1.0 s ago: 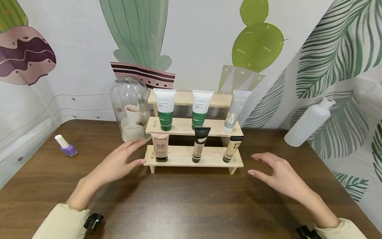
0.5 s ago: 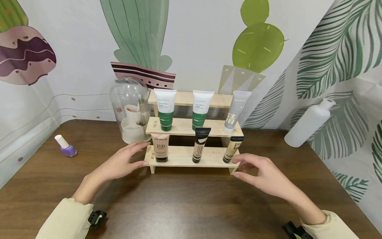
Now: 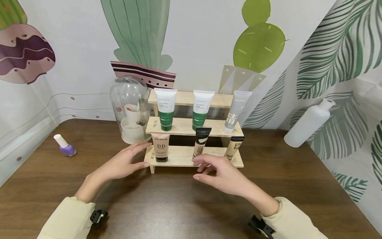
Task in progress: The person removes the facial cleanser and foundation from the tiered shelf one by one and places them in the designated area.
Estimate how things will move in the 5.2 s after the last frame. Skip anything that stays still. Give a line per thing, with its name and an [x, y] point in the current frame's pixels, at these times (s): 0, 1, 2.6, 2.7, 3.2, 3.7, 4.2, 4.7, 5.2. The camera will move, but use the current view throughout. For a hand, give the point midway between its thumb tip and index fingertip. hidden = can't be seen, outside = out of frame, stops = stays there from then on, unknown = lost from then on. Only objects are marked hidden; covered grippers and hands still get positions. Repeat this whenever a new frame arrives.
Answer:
pink BB cream tube with black cap: [161, 147] [161, 147] [201, 174] [210, 175] [249, 172] [258, 151] [249, 144] stops
right hand: [194, 170] [165, 149] [207, 173] [216, 174] [255, 171] [263, 149] [253, 141] stops

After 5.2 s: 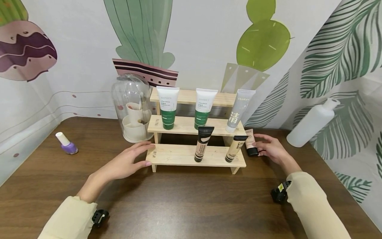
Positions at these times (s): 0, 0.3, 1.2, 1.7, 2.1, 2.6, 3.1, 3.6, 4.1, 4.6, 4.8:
slim black and beige foundation tube: [202, 144] [202, 144] [202, 144] [202, 144] [202, 144] [202, 144] [202, 144] [202, 144] [202, 145] [204, 147] [207, 152]
right hand: [255, 139] [257, 140] [257, 145] [252, 156] [241, 166] [216, 160] [206, 151] [204, 147] [203, 148] [207, 151] [209, 156]

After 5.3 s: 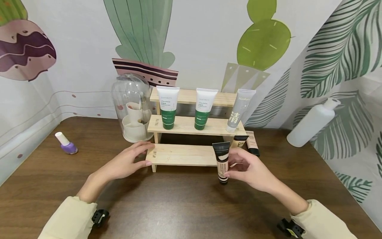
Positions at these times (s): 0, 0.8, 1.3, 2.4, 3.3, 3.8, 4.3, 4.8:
slim black and beige foundation tube: [222, 163] [263, 154] [266, 145] [261, 142] stops
right hand: [226, 166] [266, 158] [270, 146] [263, 142] [263, 141] [267, 141] [268, 142] [256, 145]

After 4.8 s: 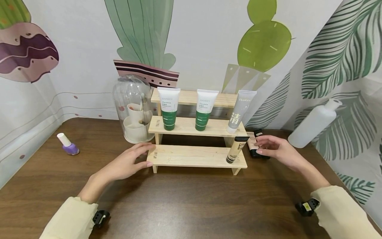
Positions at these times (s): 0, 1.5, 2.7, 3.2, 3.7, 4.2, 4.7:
short yellow-beige foundation tube with black ends: [236, 149] [236, 149] [238, 151] [249, 151] [272, 146] [278, 146] [276, 148]
right hand: [257, 146] [239, 156] [241, 156] [253, 155] [275, 150] [281, 148] [279, 148]

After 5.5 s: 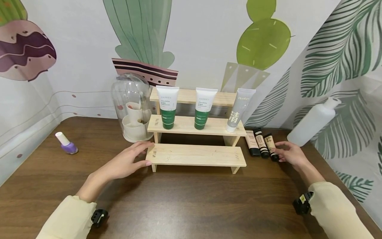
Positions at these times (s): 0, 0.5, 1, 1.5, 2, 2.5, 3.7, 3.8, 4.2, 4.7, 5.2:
right hand: [275, 146] [273, 145] [273, 144] [274, 145] [275, 146] [279, 147] [255, 145] [251, 146] [239, 147] [222, 146] [205, 145]

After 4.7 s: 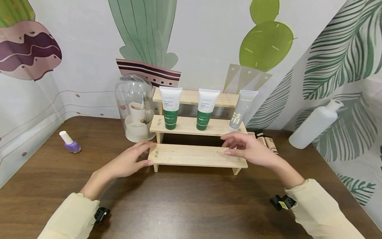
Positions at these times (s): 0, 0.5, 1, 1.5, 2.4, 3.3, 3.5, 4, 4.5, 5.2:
white and green facial cleanser tube: [171, 108] [171, 108] [171, 108] [171, 108] [171, 107] [171, 107] [171, 108] [173, 113] [177, 121] [192, 134]
right hand: [224, 147] [207, 145] [196, 139] [184, 129] [176, 116] [173, 112] [173, 112] [174, 118] [181, 126] [196, 139]

